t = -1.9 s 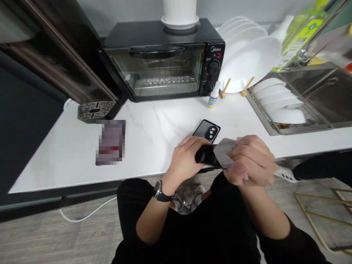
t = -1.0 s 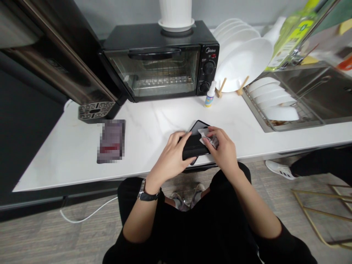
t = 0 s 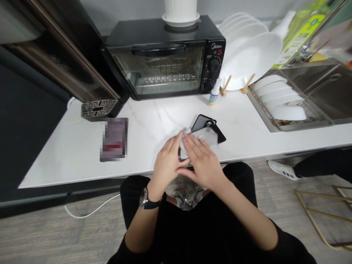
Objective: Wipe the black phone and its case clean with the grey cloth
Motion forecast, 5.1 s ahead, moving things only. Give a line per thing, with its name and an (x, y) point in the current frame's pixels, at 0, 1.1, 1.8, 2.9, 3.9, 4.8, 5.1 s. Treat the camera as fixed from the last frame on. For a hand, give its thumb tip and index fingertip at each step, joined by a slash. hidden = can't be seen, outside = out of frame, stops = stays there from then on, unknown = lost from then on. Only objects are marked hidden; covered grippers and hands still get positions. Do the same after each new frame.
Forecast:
black phone: (209, 136) (211, 134) (202, 141) (209, 134) (194, 146) (193, 148) (211, 134)
grey cloth: (199, 140) (197, 139) (203, 136) (192, 144) (196, 134) (194, 134) (192, 143)
left hand: (188, 154)/(184, 131) (192, 154)/(181, 131) (191, 153)/(182, 131) (186, 154)/(181, 132) (194, 155)/(182, 131) (193, 154)/(182, 131) (182, 149)/(182, 131)
right hand: (177, 170)/(184, 139) (184, 164)/(184, 139) (180, 166)/(188, 135) (185, 155)/(180, 142) (197, 135)/(203, 118) (192, 137)/(199, 119) (182, 148)/(184, 129)

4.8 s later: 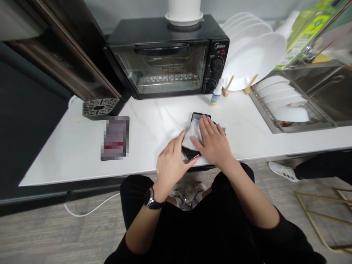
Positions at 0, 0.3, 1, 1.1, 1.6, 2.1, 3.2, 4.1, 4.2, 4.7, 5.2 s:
black phone: (194, 149) (212, 134) (214, 133) (194, 149) (194, 150) (215, 133) (216, 132) (213, 134) (215, 133) stops
grey cloth: (195, 135) (193, 144) (193, 143) (197, 135) (196, 134) (192, 142) (192, 141) (186, 141) (190, 145) (188, 141) (194, 143)
left hand: (194, 154)/(183, 131) (183, 150)/(183, 132) (188, 152)/(183, 132) (196, 155)/(184, 132) (196, 155)/(184, 131) (189, 152)/(185, 131) (191, 152)/(183, 130) (185, 150)/(183, 130) (190, 153)/(184, 130) (187, 152)/(184, 130) (191, 152)/(185, 131)
right hand: (193, 137)/(200, 120) (183, 149)/(185, 130) (186, 147)/(189, 127) (197, 134)/(203, 117) (195, 136)/(203, 119) (187, 146)/(188, 127) (187, 144)/(189, 126) (180, 150)/(180, 130) (181, 149)/(181, 129) (182, 152)/(182, 131) (186, 150)/(186, 130)

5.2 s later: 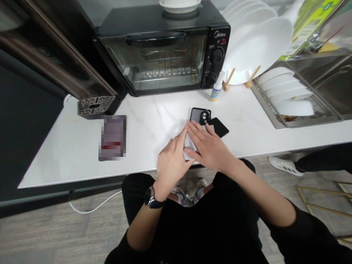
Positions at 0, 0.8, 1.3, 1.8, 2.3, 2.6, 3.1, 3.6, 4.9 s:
black phone: (217, 129) (194, 148) (192, 148) (200, 139) (186, 141) (186, 140) (193, 138) stops
grey cloth: (194, 141) (197, 131) (197, 129) (212, 119) (207, 122) (223, 119) (222, 126) (223, 131) (221, 136)
left hand: (191, 150)/(185, 128) (194, 151)/(185, 127) (193, 150)/(186, 127) (195, 153)/(183, 128) (180, 158)/(175, 140) (184, 155)/(176, 139) (193, 156)/(183, 140) (189, 157)/(183, 140) (193, 158)/(183, 140)
right hand: (186, 149)/(186, 127) (193, 134)/(199, 114) (192, 134)/(196, 114) (217, 120)/(210, 107) (212, 121)/(200, 118) (227, 119)/(215, 113) (224, 127)/(211, 122) (226, 133)/(210, 126) (212, 136)/(208, 126)

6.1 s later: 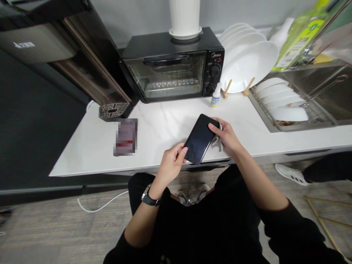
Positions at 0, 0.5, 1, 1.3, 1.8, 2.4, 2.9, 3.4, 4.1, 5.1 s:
black phone: (200, 139) (191, 134) (189, 132) (195, 140) (200, 136) (193, 140) (194, 139) (200, 137) (203, 135) (195, 139)
grey cloth: (219, 139) (216, 145) (211, 144) (213, 124) (186, 145) (201, 132) (208, 125) (199, 129) (187, 141) (211, 133)
left hand: (188, 148)/(190, 149) (187, 141)/(187, 144) (184, 138)/(185, 137) (189, 142)/(189, 138) (188, 153)/(179, 129) (192, 153)/(180, 129) (193, 153)/(182, 129) (191, 151)/(183, 127) (185, 153)/(178, 126) (192, 156)/(181, 126)
right hand: (211, 122)/(207, 122) (208, 125)/(203, 138) (202, 141)/(203, 140) (213, 131)/(213, 114) (180, 162)/(178, 143) (190, 149)/(192, 130) (192, 142)/(201, 121) (183, 151)/(192, 126) (170, 166)/(176, 145) (203, 147)/(204, 128)

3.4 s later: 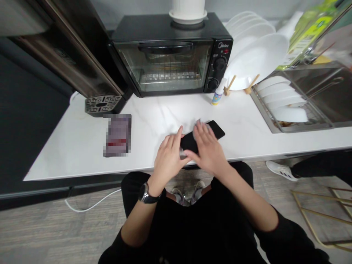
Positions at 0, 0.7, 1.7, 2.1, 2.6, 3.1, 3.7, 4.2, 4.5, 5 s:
black phone: (201, 137) (205, 136) (196, 139) (203, 134) (204, 132) (204, 131) (202, 132) (201, 132) (191, 142) (201, 130)
grey cloth: (200, 128) (187, 141) (214, 133) (190, 150) (187, 146) (186, 146) (185, 144) (184, 147) (198, 126) (188, 146)
left hand: (191, 152)/(183, 126) (184, 154)/(178, 125) (192, 157)/(181, 124) (189, 155)/(181, 126) (188, 153)/(181, 127) (187, 151)/(180, 127) (185, 155)/(175, 126) (184, 151)/(175, 126) (191, 153)/(178, 125) (191, 153)/(179, 126)
right hand: (183, 152)/(193, 125) (169, 169)/(174, 146) (205, 148)/(206, 127) (181, 177)/(181, 147) (175, 168)/(177, 141) (171, 175)/(177, 142) (171, 168)/(175, 140) (175, 168)/(177, 141) (193, 137)/(197, 120) (192, 158)/(185, 141)

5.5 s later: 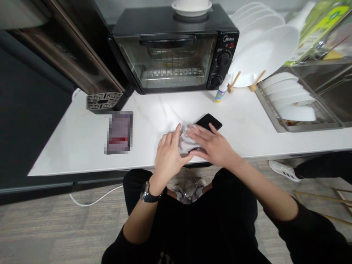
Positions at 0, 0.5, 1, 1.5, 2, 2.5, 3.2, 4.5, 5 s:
black phone: (206, 125) (198, 132) (189, 129) (188, 120) stops
grey cloth: (189, 139) (219, 123) (228, 128) (210, 154) (203, 153) (197, 146) (194, 154) (187, 149) (191, 147)
left hand: (193, 151)/(180, 124) (192, 151)/(185, 127) (198, 148)/(189, 128) (212, 159)/(216, 136) (187, 154)/(197, 150) (184, 142)/(186, 148) (180, 159)/(174, 164) (184, 172)/(190, 153) (183, 172)/(189, 153)
right hand: (189, 153)/(185, 131) (216, 137)/(218, 120) (231, 130)/(227, 125) (218, 154)/(214, 158) (206, 148)/(201, 148) (214, 131)/(211, 138) (209, 154)/(204, 154) (192, 153)/(188, 137) (220, 108)/(228, 97)

